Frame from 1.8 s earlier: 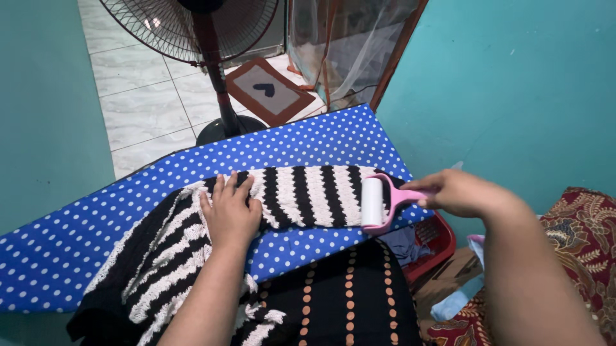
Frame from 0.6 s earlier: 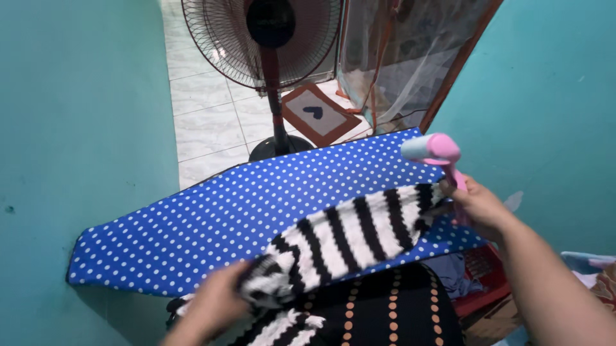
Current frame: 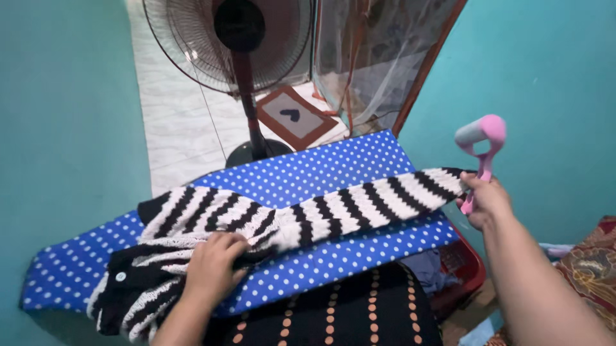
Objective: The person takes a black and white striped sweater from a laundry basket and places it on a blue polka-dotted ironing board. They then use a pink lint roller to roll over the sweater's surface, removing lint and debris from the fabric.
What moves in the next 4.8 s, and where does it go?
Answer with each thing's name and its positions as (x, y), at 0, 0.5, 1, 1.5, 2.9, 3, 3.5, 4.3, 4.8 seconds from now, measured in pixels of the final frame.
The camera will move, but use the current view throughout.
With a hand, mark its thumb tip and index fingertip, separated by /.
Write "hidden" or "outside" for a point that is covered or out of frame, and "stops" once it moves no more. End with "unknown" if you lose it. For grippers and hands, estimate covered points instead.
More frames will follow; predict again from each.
black and white striped sweater: (255, 229) (258, 227) (234, 235) (232, 236) stops
pink lint roller: (483, 149) (446, 146) (349, 224) (348, 226) (324, 242) (309, 247) (345, 212) (315, 213) (353, 214)
left hand: (241, 267)/(245, 246) (271, 254)/(265, 236) (281, 242)/(282, 218) stops
right hand: (463, 175)/(469, 175) (448, 176)/(453, 169) (378, 227)/(366, 210) (375, 228)/(365, 212) (354, 251)/(340, 229) (345, 255)/(328, 232) (373, 222)/(363, 201) (344, 230)/(336, 207) (378, 225)/(373, 204)

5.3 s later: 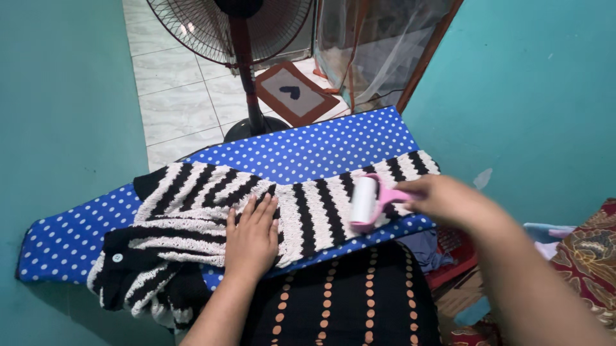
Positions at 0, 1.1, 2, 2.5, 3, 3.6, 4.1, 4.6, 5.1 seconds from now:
black and white striped sweater: (224, 214) (245, 215) (228, 213) stops
pink lint roller: (376, 200) (408, 202) (362, 185) (408, 180) (353, 220) (378, 217) (369, 215) (352, 211) (392, 182)
left hand: (275, 222)/(274, 200) (328, 216)/(318, 188) (298, 220)/(290, 189) (295, 220)/(287, 189) (293, 220)/(287, 189) (293, 221)/(286, 191) stops
right hand: (402, 209)/(394, 187) (436, 205)/(426, 187) (390, 201)/(382, 176) (442, 189)/(431, 171) (382, 225)/(367, 205) (402, 223)/(389, 203) (393, 222)/(382, 200) (379, 221)/(367, 199) (414, 195)/(410, 174)

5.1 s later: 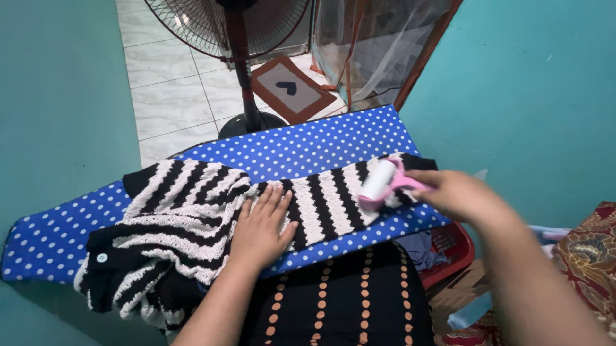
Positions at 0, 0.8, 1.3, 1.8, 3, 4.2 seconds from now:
black and white striped sweater: (223, 216) (218, 217) (221, 217) (221, 216) (218, 215) (193, 222)
pink lint roller: (390, 183) (367, 172) (364, 172) (380, 180) (443, 175) (456, 176)
left hand: (293, 224)/(287, 191) (290, 223)/(283, 192) (290, 223)/(284, 192) (291, 223)/(285, 192) (288, 222)/(282, 191) (250, 225)/(244, 192)
right hand: (413, 196)/(408, 175) (386, 188)/(383, 165) (388, 192)/(384, 168) (405, 195)/(400, 172) (475, 187)/(470, 168) (485, 189)/(476, 172)

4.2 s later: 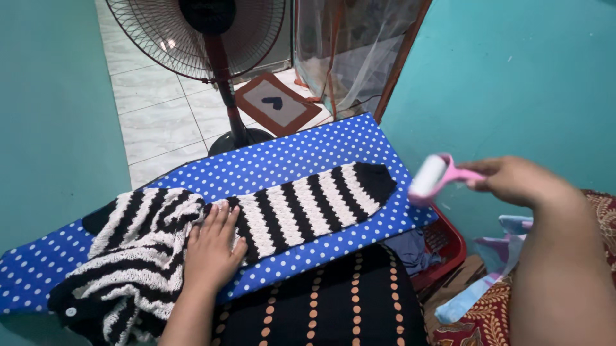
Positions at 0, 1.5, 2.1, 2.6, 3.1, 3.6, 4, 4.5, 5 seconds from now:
pink lint roller: (440, 177) (365, 202) (407, 208) (318, 191) (381, 174) (408, 197) (318, 232) (404, 202) (343, 210)
right hand: (468, 188)/(459, 172) (389, 204)/(381, 187) (428, 211)/(422, 195) (353, 210)/(337, 188) (404, 184)/(399, 165) (431, 205)/(417, 185) (352, 238)/(331, 223) (426, 205)/(412, 191) (372, 216)/(354, 197)

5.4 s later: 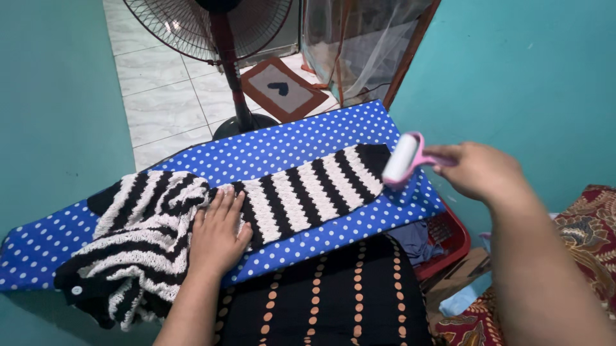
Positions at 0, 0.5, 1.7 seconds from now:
pink lint roller: (411, 160) (357, 185) (321, 219)
left hand: (247, 224)/(239, 193) (245, 224)/(237, 192) (276, 202)/(307, 199)
right hand: (434, 171)/(431, 153) (384, 194)/(370, 172) (369, 229)/(354, 204)

